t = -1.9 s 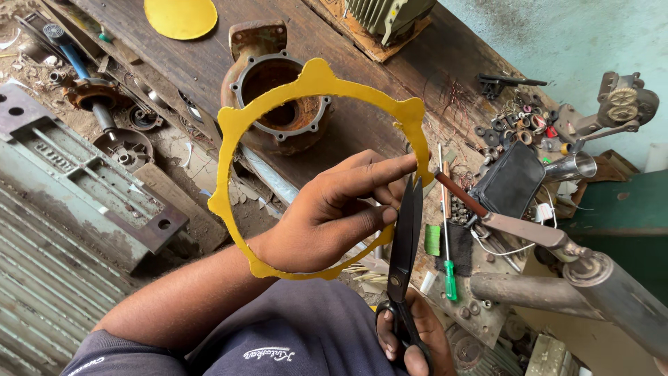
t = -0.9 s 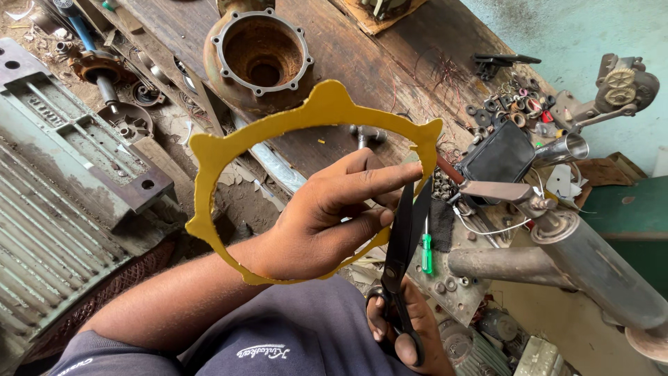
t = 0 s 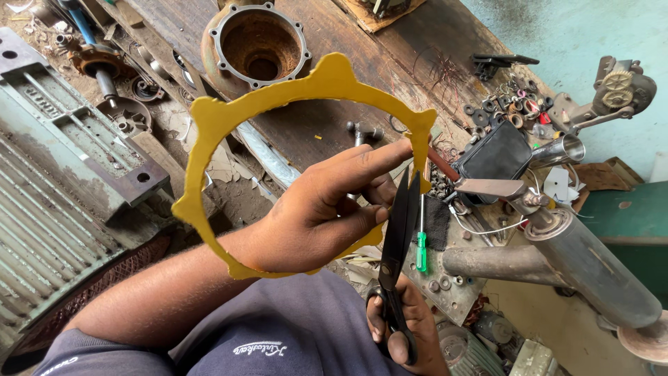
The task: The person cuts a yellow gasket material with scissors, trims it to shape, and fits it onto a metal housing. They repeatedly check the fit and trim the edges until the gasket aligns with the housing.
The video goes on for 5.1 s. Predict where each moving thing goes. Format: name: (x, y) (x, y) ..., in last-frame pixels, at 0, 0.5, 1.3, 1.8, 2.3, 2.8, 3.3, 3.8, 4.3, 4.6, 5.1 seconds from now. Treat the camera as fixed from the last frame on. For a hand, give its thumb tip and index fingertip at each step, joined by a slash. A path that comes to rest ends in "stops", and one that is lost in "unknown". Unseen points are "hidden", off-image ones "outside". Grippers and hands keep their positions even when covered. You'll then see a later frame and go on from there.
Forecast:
yellow gasket ring with tabs: (333, 79) (347, 101) (348, 92) (373, 147) (512, 317) (425, 92) (388, 48) (249, 78) (233, 57) outside outside
large black-handled scissors: (388, 272) (390, 273) (405, 273) (406, 270) (392, 269) (384, 256) (379, 235) (423, 165) (305, 18) outside outside
left hand: (380, 216)/(406, 148) (382, 219)/(411, 150) (384, 228)/(413, 151) (376, 244)/(407, 179) (375, 213)/(398, 186) (319, 152)/(330, 115) (276, 120)/(294, 92) (188, 44)/(223, 48) outside outside (262, 41)/(270, 32)
right hand: (403, 344)/(379, 301) (402, 342)/(382, 299) (429, 348)/(399, 302) (438, 344)/(401, 279) (422, 333)/(389, 274) (404, 311)/(388, 286) (392, 290)/(377, 268) (407, 224)/(402, 201) (262, 87)/(287, 63) (282, 61)/(305, 45) (286, 56)/(310, 40)

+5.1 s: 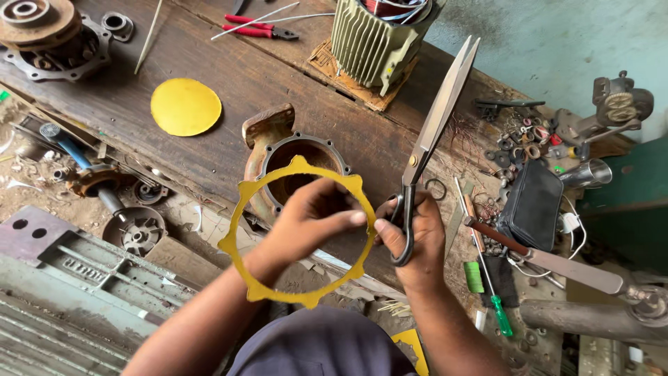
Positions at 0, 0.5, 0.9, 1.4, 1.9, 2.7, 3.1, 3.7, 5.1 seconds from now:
yellow gasket ring with tabs: (299, 166) (306, 173) (249, 136) (239, 149) (246, 153) (267, 150) (271, 150) (281, 156) (294, 163)
large black-handled scissors: (414, 163) (430, 182) (396, 289) (383, 289) (383, 285) (390, 288) (389, 291) (392, 294) (393, 298)
left hand: (354, 217)/(354, 201) (370, 221)/(368, 219) (332, 174)/(330, 174) (325, 182)/(323, 179) (327, 185)/(327, 184) (343, 195)/(342, 193) (343, 198)/(345, 196) (353, 206)/(355, 204) (361, 218)/(360, 214)
right hand: (381, 225)/(398, 204) (395, 247)/(411, 224) (441, 359)/(402, 305) (416, 354)/(388, 307) (404, 358)/(389, 317) (405, 363)/(397, 322) (404, 366)/(395, 326) (411, 370)/(398, 330) (413, 371)/(397, 331)

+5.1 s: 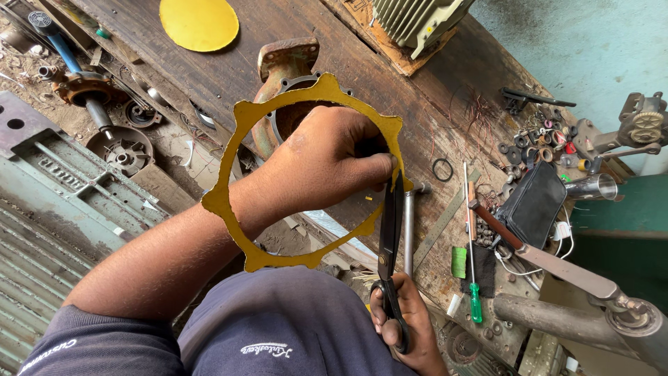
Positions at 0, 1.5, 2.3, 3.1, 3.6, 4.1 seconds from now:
yellow gasket ring with tabs: (327, 88) (362, 100) (391, 125) (411, 123) stops
large black-handled scissors: (385, 260) (393, 265) (400, 271) stops
left hand: (386, 164)/(383, 161) (415, 139)/(402, 147) (425, 156)/(416, 163) (435, 155)/(423, 164) (440, 155)/(421, 170) (435, 155)/(419, 172)
right hand: (394, 331)/(381, 293) (399, 338)/(387, 298) (403, 346)/(391, 303) (404, 343)/(391, 302) stops

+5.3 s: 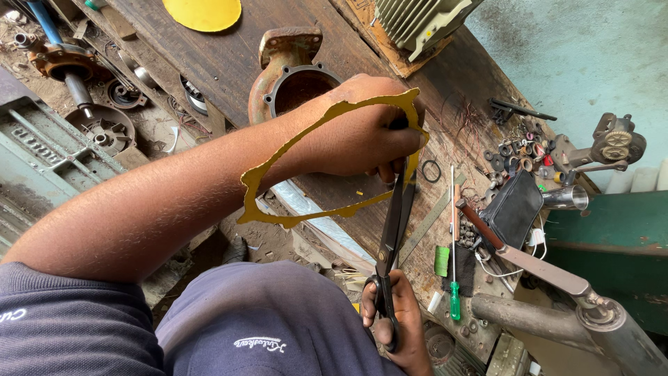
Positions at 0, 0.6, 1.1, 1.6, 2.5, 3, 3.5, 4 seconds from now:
yellow gasket ring with tabs: (404, 100) (398, 87) (398, 99) (384, 71) (325, 91) (316, 94) (308, 60) (324, 66)
large black-handled scissors: (384, 257) (384, 260) (385, 254) (381, 254) (467, 163) (472, 170) (423, 231) (388, 262)
left hand: (420, 138)/(405, 157) (418, 130)/(400, 154) (418, 129)/(410, 144) (413, 112)/(409, 118) (405, 173)/(407, 156) (375, 229)/(417, 151) (360, 197)/(406, 105) (356, 172)/(419, 84)
right hand: (384, 326)/(374, 287) (389, 330)/(372, 285) (393, 319)/(371, 277) (387, 306)/(379, 293) (402, 207)/(433, 192) (397, 213)/(429, 198) (426, 310)/(403, 264) (411, 329)/(389, 277)

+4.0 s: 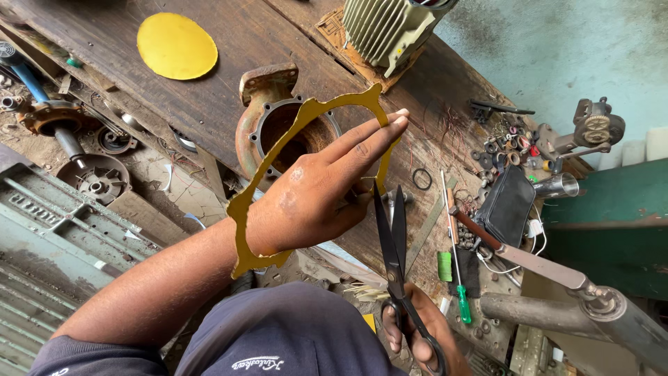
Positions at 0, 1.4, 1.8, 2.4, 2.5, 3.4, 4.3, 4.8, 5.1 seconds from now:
yellow gasket ring with tabs: (310, 110) (299, 109) (295, 98) (325, 118) (320, 124) (286, 127) (317, 126) (323, 129) (335, 150)
large black-handled scissors: (395, 276) (386, 292) (390, 286) (394, 277) (392, 277) (378, 284) (385, 287) (392, 286) (393, 285)
left hand: (352, 201)/(400, 119) (361, 219)/(425, 148) (378, 212)/(401, 177) (380, 215)/(438, 166) (379, 214)/(437, 165) (381, 224)/(424, 168) (380, 226)/(434, 170) (376, 226)/(437, 173) (381, 227)/(441, 174)
right hand: (425, 341)/(398, 291) (435, 352)/(374, 312) (432, 353)/(377, 301) (428, 345)/(384, 292) (427, 345)/(384, 290) (396, 355)/(369, 313) (410, 353)/(374, 300) (424, 353)/(378, 292) (417, 351)/(376, 310)

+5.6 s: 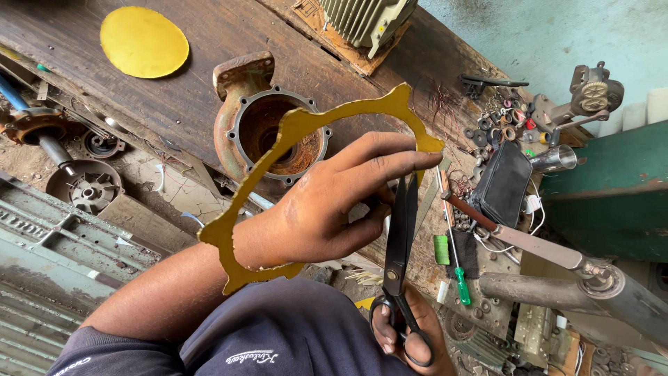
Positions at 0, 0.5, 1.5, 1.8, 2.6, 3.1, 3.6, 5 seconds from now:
yellow gasket ring with tabs: (297, 124) (281, 77) (312, 65) (313, 65) (320, 71) (324, 71) (327, 72) (323, 84)
large black-handled scissors: (394, 275) (396, 280) (411, 286) stops
left hand: (370, 218)/(430, 158) (376, 220)/(433, 146) (396, 227)/(454, 152) (396, 231)/(454, 153) (389, 238)/(461, 176) (388, 242)/(459, 175) (388, 241)/(462, 167) (395, 248)/(456, 188)
right hand: (421, 338)/(381, 292) (425, 343)/(384, 299) (441, 347)/(395, 296) (438, 352)/(394, 305) (443, 342)/(395, 305) (436, 337)/(394, 300) (439, 334)/(394, 298) (437, 356)/(397, 312)

